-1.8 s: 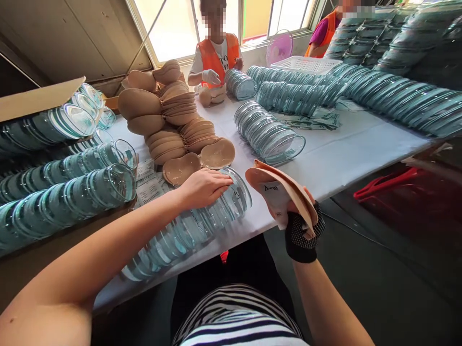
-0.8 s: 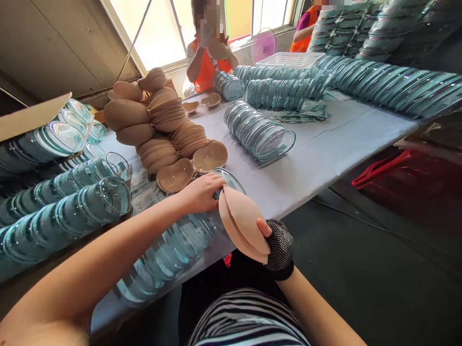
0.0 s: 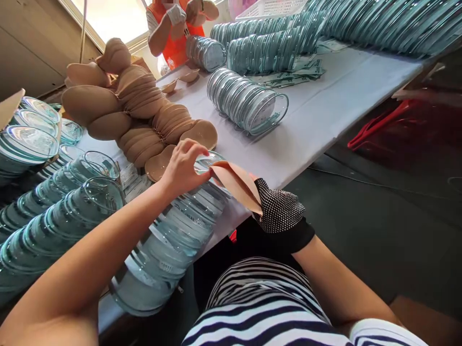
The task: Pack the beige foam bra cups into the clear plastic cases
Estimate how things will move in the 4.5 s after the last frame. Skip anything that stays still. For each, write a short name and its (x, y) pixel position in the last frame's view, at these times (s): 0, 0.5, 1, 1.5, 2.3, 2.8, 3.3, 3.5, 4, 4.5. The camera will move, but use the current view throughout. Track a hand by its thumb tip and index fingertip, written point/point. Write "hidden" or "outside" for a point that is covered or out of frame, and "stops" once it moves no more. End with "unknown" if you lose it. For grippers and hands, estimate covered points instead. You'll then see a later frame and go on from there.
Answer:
beige foam bra cup pair: (237, 186) (225, 181) (225, 173) (225, 166) (227, 167) (221, 165) (220, 165) (218, 169) (221, 173) (218, 176)
clear plastic case with teal rim: (214, 175) (223, 177) (223, 175) (224, 171) (225, 171) (223, 170) (223, 170) (223, 172) (222, 174) (220, 177)
left hand: (212, 171)/(210, 155) (217, 186)/(218, 143) (220, 183)/(215, 157) (218, 178)/(224, 165) (219, 185)/(218, 178) (218, 183)/(216, 180) (217, 181)/(213, 180) (218, 181)/(212, 181) (222, 180)/(221, 177) (224, 183)/(216, 181)
right hand: (254, 206)/(251, 175) (233, 187)/(242, 175) (239, 188)/(242, 175) (239, 173)/(238, 168) (234, 169)/(238, 165) (229, 171)/(229, 162) (224, 171)/(228, 169) (223, 175)/(226, 167) (230, 189)/(230, 191) (229, 175)/(232, 164)

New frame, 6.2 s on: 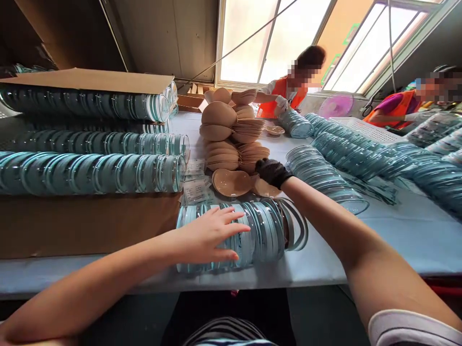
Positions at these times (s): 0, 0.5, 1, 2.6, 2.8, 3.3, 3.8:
beige foam bra cup pair: (253, 156) (254, 199) (260, 334) outside outside (246, 345) outside
left hand: (236, 257)/(250, 229) (255, 227)/(270, 210) (273, 289)/(280, 289) (257, 304)/(245, 313) (256, 309)/(245, 317) (260, 288)/(251, 297) unknown

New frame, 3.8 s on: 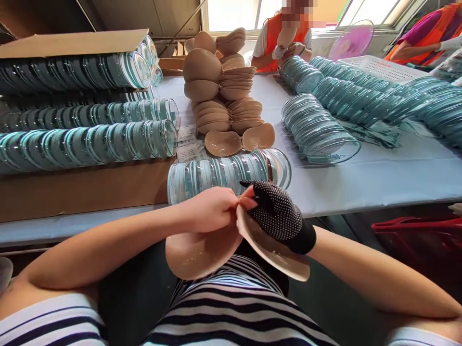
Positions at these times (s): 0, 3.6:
beige foam bra cup pair: (237, 245) (130, 217)
right hand: (245, 191)/(245, 198) (194, 201)/(179, 198)

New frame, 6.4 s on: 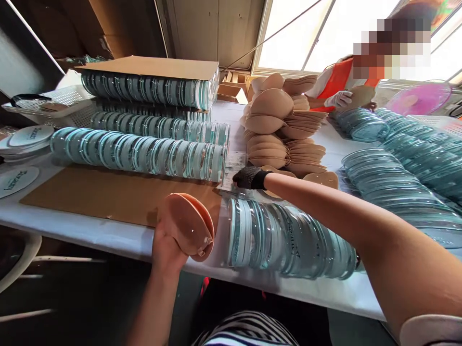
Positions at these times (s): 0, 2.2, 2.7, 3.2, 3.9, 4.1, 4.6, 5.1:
beige foam bra cup pair: (188, 226) (422, 272) (413, 284) (331, 274) (353, 259) (340, 264) (330, 239) (334, 242)
clear plastic case with teal rim: hidden (340, 251) (336, 244) (331, 242) (330, 238) (321, 228) (326, 238) (325, 243)
small white printed sachet: hidden (397, 272) (402, 286) (381, 283) (357, 279) hidden hidden hidden
left hand: (165, 218)/(177, 209) (337, 261)/(354, 258) (344, 277)/(348, 253) (348, 253)/(350, 251) (339, 244)/(369, 224) (327, 232)/(339, 209) (334, 251)/(334, 212) (345, 251)/(339, 229)

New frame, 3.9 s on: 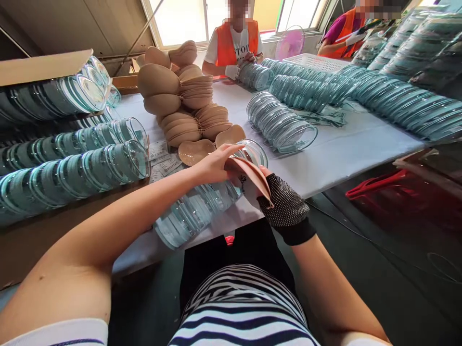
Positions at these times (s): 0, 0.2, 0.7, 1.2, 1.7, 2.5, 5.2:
beige foam bra cup pair: (250, 179) (245, 186) (237, 173) (241, 174) (238, 171) (240, 174) (212, 166)
beige foam bra cup pair: (212, 146) (212, 146) (212, 146) (212, 146) (212, 146) (212, 146) (213, 247)
clear plastic case with teal rim: (235, 173) (231, 169) (234, 174) (236, 179) (236, 176) (239, 177) (212, 167)
left hand: (235, 173)/(245, 148) (229, 169)/(232, 148) (231, 180)/(232, 152) (235, 176)/(233, 163) (235, 175)/(237, 152) (236, 176)/(239, 174) (202, 221)/(197, 229)
right hand: (259, 192)/(258, 167) (260, 203)/(256, 173) (238, 181)/(248, 172) (249, 184)/(251, 179) (248, 183)/(250, 179) (254, 180)/(251, 180) unknown

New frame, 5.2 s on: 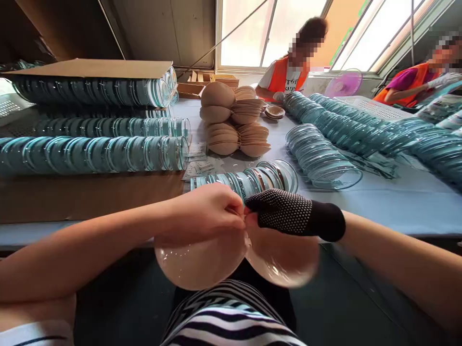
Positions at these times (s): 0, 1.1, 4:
beige foam bra cup pair: (240, 252) (204, 235) (245, 160)
left hand: (240, 223)/(232, 229) (245, 205)/(239, 213) (229, 166)/(233, 152)

